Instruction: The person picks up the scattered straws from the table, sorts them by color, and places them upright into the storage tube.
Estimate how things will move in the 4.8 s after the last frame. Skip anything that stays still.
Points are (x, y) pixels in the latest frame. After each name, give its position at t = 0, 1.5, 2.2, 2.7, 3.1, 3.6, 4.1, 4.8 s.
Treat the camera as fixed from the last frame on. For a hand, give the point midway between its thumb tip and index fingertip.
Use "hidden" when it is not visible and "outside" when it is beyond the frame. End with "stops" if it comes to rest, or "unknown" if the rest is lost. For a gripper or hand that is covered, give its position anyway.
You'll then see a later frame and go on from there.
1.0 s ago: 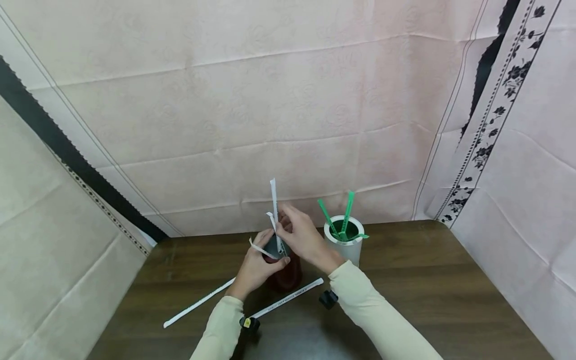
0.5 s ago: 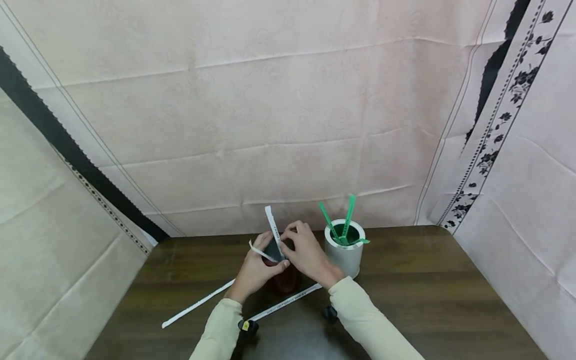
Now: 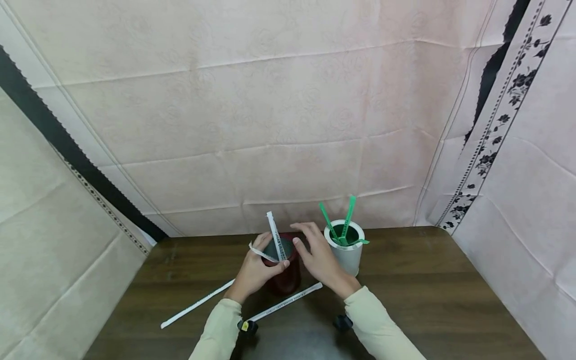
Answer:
white paper-wrapped straw with print: (286, 302) (286, 302) (284, 304) (256, 287) (272, 223) (291, 227) (304, 242) (304, 242)
left hand: (281, 247) (273, 294) (266, 313) (245, 300) (268, 235) (288, 233) (279, 241) (213, 282)

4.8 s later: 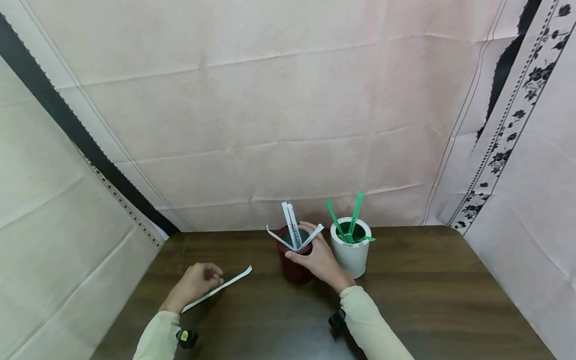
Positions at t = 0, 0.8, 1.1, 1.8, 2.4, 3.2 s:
white wrapped straw with bent tip: (214, 291) (226, 280) (233, 256) (277, 218) (288, 244) (289, 246)
left hand: (222, 276) (226, 281) (233, 257) (278, 223) (283, 246) (291, 250)

